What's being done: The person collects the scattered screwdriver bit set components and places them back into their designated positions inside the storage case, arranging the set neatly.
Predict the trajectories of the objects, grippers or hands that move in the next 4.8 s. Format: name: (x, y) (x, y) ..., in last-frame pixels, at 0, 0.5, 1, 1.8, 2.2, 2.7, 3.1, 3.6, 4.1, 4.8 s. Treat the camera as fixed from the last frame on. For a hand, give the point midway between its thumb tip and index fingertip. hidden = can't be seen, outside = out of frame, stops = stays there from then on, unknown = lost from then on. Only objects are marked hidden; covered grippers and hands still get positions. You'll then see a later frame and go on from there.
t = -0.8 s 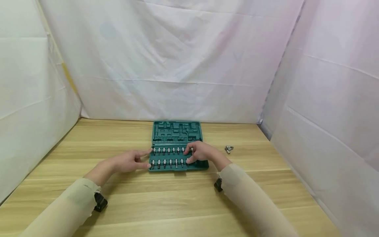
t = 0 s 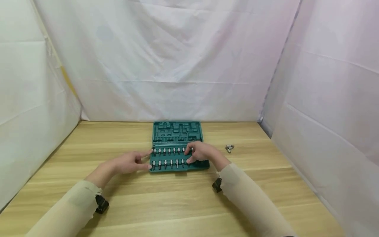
silver screwdriver bit socket: (229, 150) (229, 150) (229, 150) (228, 150) (223, 152) (214, 148) (208, 149) (204, 149) (202, 150) (195, 159)
right hand: (185, 159) (188, 156) (219, 143) (229, 150) (224, 151) (216, 150) (207, 151) (204, 150) (201, 150) (195, 160)

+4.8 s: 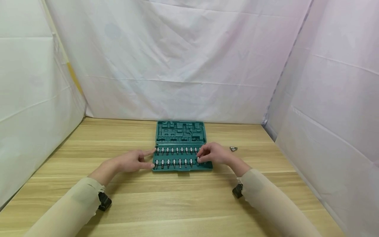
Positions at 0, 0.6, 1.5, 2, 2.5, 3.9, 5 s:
right hand: (198, 160) (197, 162) (195, 160) (195, 160) (203, 153) (237, 153) (232, 156)

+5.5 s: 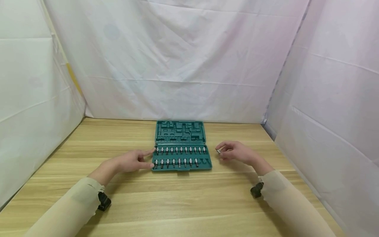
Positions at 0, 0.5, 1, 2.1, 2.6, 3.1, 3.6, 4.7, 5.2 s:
silver screwdriver bit socket: (219, 151) (214, 151) (209, 152) (202, 160) stops
right hand: (219, 153) (214, 153) (210, 154) (202, 161) (201, 159) (201, 159) (201, 159) (209, 150) (228, 138)

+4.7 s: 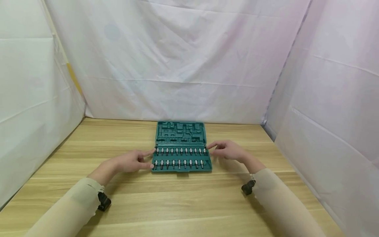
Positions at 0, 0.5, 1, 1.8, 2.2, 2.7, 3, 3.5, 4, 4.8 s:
silver screwdriver bit socket: (233, 148) (233, 148) (233, 148) (229, 148) (224, 148) (216, 149) (214, 150) (209, 154) (208, 161) (207, 163)
right hand: (210, 151) (228, 139) (233, 147) (231, 149) (223, 149) (216, 148) (215, 150) (210, 155) (208, 161) (206, 161)

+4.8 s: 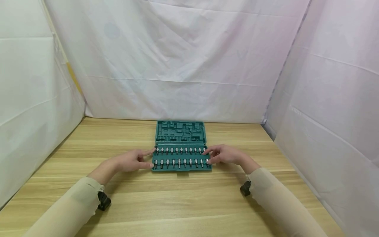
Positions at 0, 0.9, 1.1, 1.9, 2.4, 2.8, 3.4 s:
right hand: (206, 160) (206, 159) (206, 160) (205, 159) (213, 134) (215, 123) (207, 123)

